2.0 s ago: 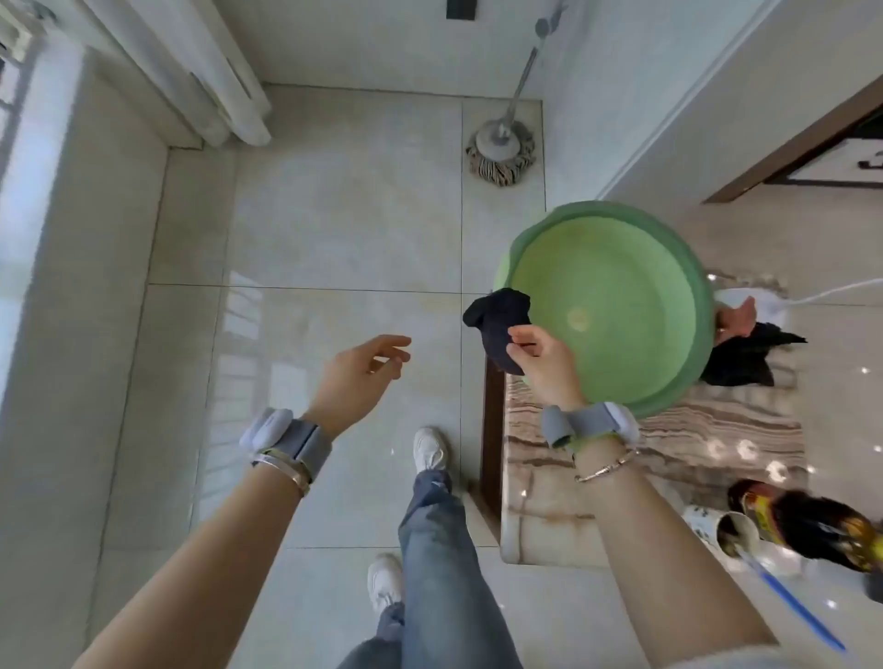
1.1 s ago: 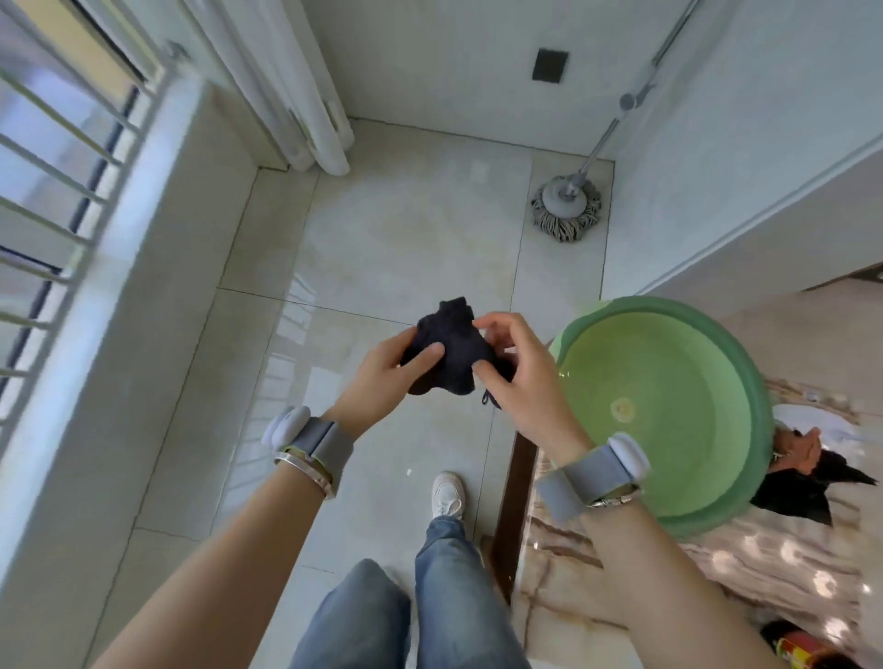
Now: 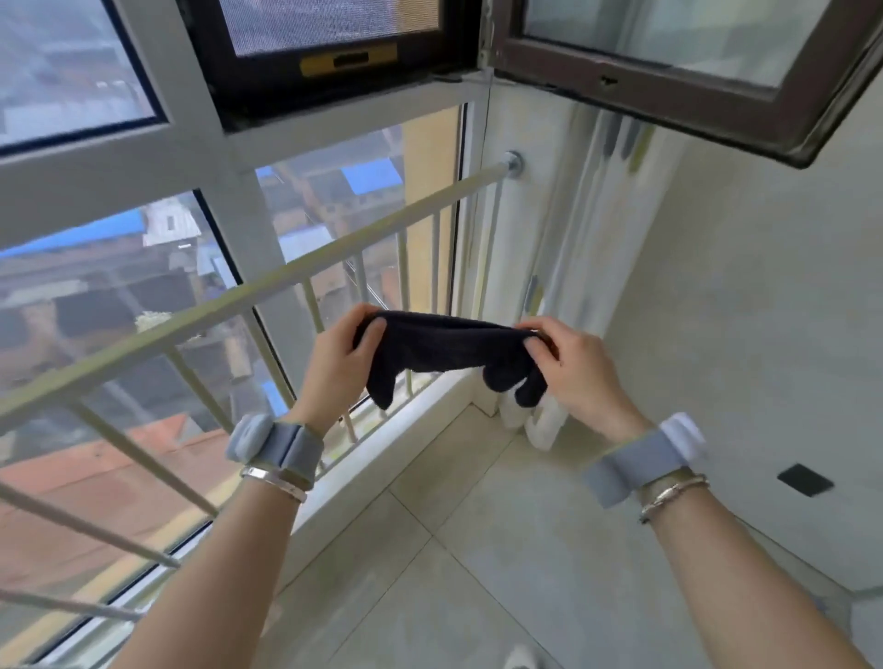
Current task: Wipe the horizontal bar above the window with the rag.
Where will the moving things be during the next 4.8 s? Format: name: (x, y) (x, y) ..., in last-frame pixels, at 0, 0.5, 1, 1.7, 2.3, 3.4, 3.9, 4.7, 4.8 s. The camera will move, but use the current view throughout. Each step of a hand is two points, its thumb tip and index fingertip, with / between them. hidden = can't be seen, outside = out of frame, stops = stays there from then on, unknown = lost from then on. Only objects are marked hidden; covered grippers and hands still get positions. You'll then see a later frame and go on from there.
black rag: (450, 346) (479, 254) (494, 262) (505, 168) (505, 169) (438, 203) (453, 195) (401, 221) (373, 234)
left hand: (379, 318)/(392, 317) (440, 225)/(440, 228) (479, 226)/(487, 213) (425, 208)/(415, 191) (421, 214)/(410, 199) (349, 259)/(331, 238) (329, 259)/(309, 242) (276, 285)/(253, 267) (272, 287)/(253, 268)
right hand: (529, 336)/(512, 327) (513, 241)/(522, 256) (501, 231)/(495, 231) (479, 162)/(476, 175) (487, 149)/(485, 165) (422, 210)/(414, 208) (432, 202)/(430, 207) (374, 240)/(372, 232) (350, 255)/(341, 244)

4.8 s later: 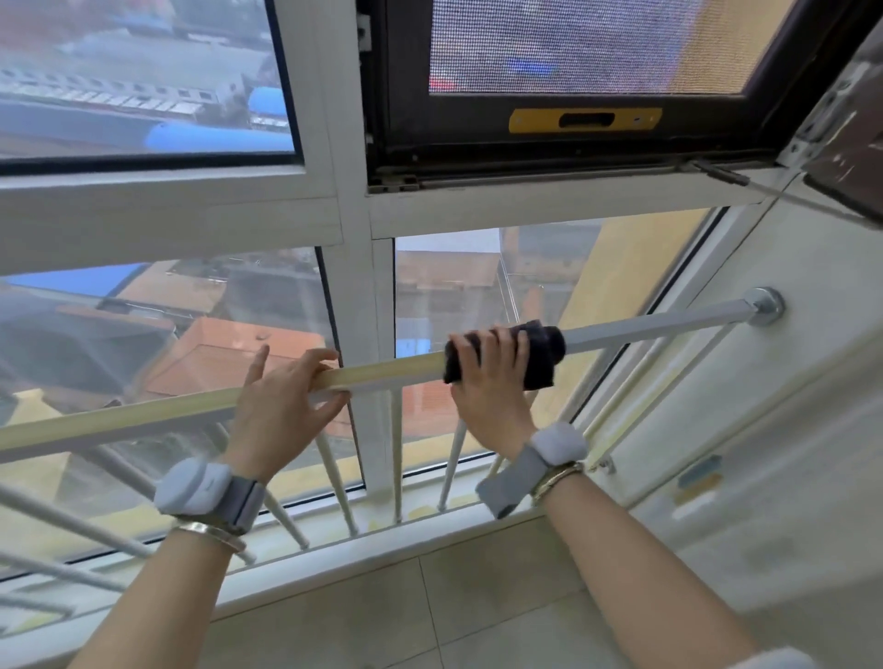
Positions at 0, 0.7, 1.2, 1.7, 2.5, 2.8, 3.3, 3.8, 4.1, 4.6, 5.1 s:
black rag: (508, 355) (433, 367) (444, 374) (402, 378) (244, 402) (308, 388) (147, 422) (90, 430) (98, 419) outside (81, 433)
left hand: (346, 390)/(335, 357) (274, 405)/(265, 382) (273, 402)/(264, 378) (271, 402)/(259, 381) (93, 452)/(87, 405) (1, 459)/outside outside outside outside outside outside
right hand: (463, 377)/(462, 350) (382, 389)/(386, 358) (403, 363)/(408, 348) (364, 367)/(369, 352) (188, 421)/(204, 395) (268, 384)/(278, 368) (64, 438)/(87, 398) outside/(66, 413) (97, 449)/(82, 415) outside (5, 414)/(94, 421)

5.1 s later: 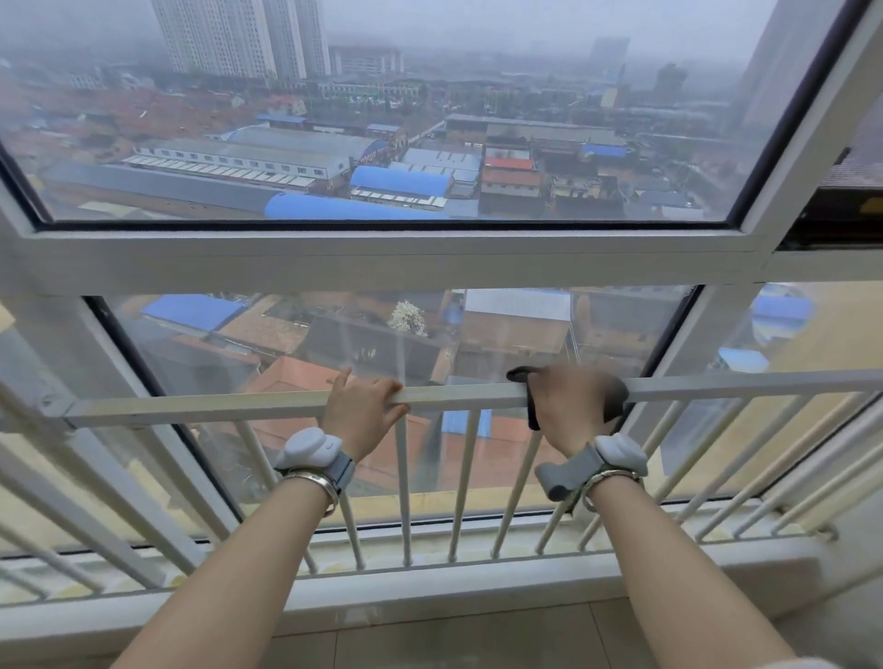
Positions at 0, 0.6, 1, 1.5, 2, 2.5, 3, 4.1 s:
black rag: (568, 395) (563, 398) (502, 394) (375, 400) (320, 407) (397, 401) (279, 402) (120, 407)
left hand: (409, 398)/(401, 382) (412, 402)/(397, 389) (406, 410)/(401, 386) (267, 404)/(268, 383) (189, 399)/(204, 385) (184, 404)/(204, 391) (188, 410)/(199, 387) (29, 415)/(2, 368)
right hand: (543, 373)/(550, 391) (542, 383)/(536, 379) (465, 386)/(476, 376) (354, 387)/(351, 375) (274, 400)/(294, 393) (349, 395)/(370, 399) (276, 397)/(277, 380) (117, 422)/(97, 403)

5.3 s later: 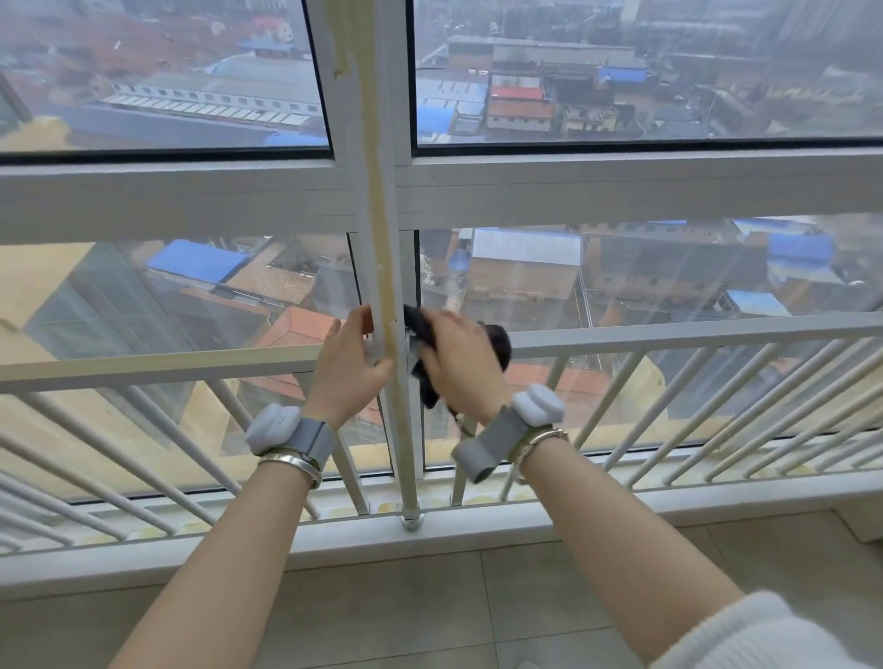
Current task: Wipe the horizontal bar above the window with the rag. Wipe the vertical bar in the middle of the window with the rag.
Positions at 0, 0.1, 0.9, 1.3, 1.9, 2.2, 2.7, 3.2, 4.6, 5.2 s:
black rag: (453, 350) (458, 349) (501, 356) (498, 362) (437, 185) (368, 137) outside outside outside (344, 92)
left hand: (391, 352)/(386, 316) (389, 353)/(384, 317) (391, 352)/(385, 314) (382, 341)/(370, 281) (324, 113)/(312, 22) (294, 75)/outside outside outside (269, 6)/outside (276, 88)/(342, 98)
right hand: (426, 335)/(421, 316) (417, 357)/(419, 331) (491, 361)/(483, 327) (514, 352)/(509, 315) (444, 131)/(450, 93) (338, 122)/(372, 42) outside outside outside (335, 111)/outside

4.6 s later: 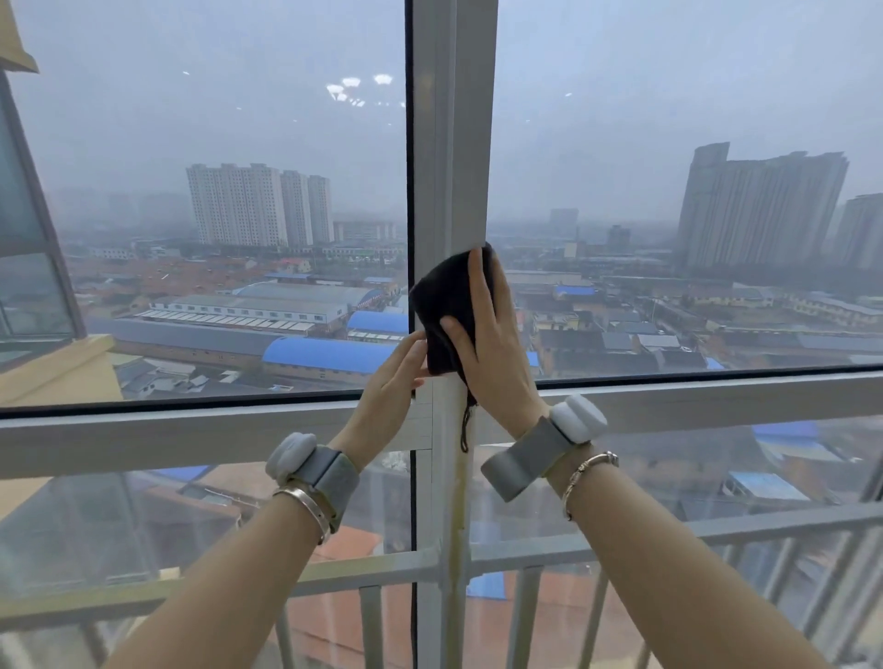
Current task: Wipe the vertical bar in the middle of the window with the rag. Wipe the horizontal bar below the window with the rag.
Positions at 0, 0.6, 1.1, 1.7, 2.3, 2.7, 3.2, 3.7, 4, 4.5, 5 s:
black rag: (453, 312) (457, 378) (456, 533) (466, 539) (486, 560) (508, 564) (455, 596) (368, 577) (327, 577) (338, 578) (308, 572)
left hand: (421, 339)/(443, 324) (412, 374)/(445, 374) (462, 434)/(450, 393) (457, 441)/(450, 416) (450, 473)/(449, 456) (450, 475)/(449, 457) (339, 572)/(352, 542) (248, 611)/(256, 566) (233, 597)/(242, 581) (246, 574)/(244, 570) (232, 596)/(246, 561)
right hand: (447, 306)/(477, 247) (449, 387)/(461, 331) (453, 546)/(457, 491) (469, 547)/(465, 494) (482, 570)/(475, 519) (518, 583)/(493, 534) (447, 581)/(444, 542) (331, 575)/(349, 564) (295, 585)/(315, 563) (315, 585)/(318, 558) (296, 543)/(301, 527)

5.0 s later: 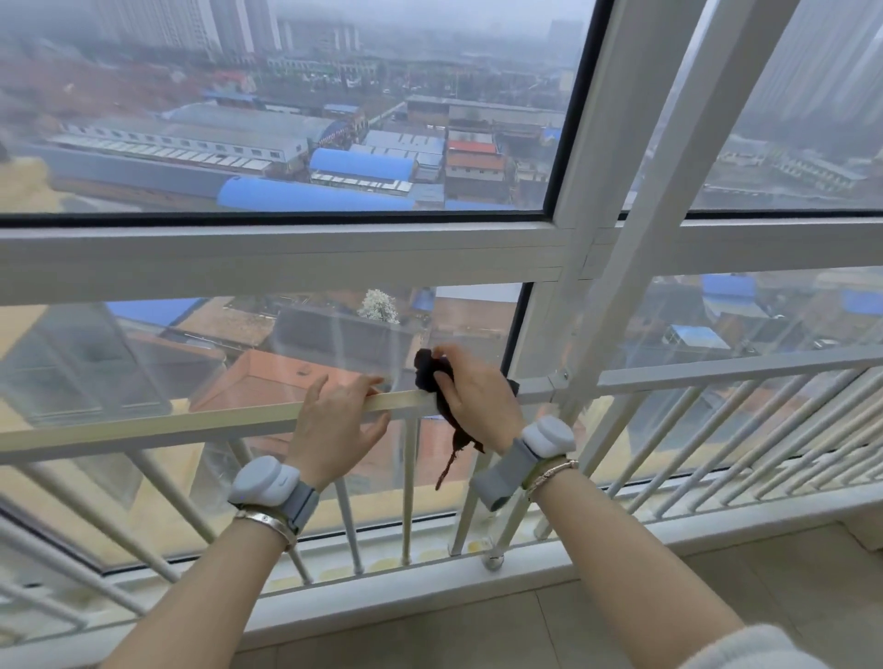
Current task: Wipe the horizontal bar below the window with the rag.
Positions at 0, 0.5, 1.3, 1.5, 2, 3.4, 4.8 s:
black rag: (453, 393) (460, 396) (251, 424) (202, 424) (230, 423) (72, 447) outside
left hand: (389, 413)/(382, 384) (379, 418)/(377, 386) (80, 443)/(106, 421) (75, 446)/(100, 426) (83, 446)/(102, 429) outside outside
right hand: (438, 368)/(435, 354) (426, 398)/(433, 376) (200, 440)/(218, 405) (176, 435)/(192, 397) (177, 431)/(214, 396) (21, 469)/(77, 414) outside

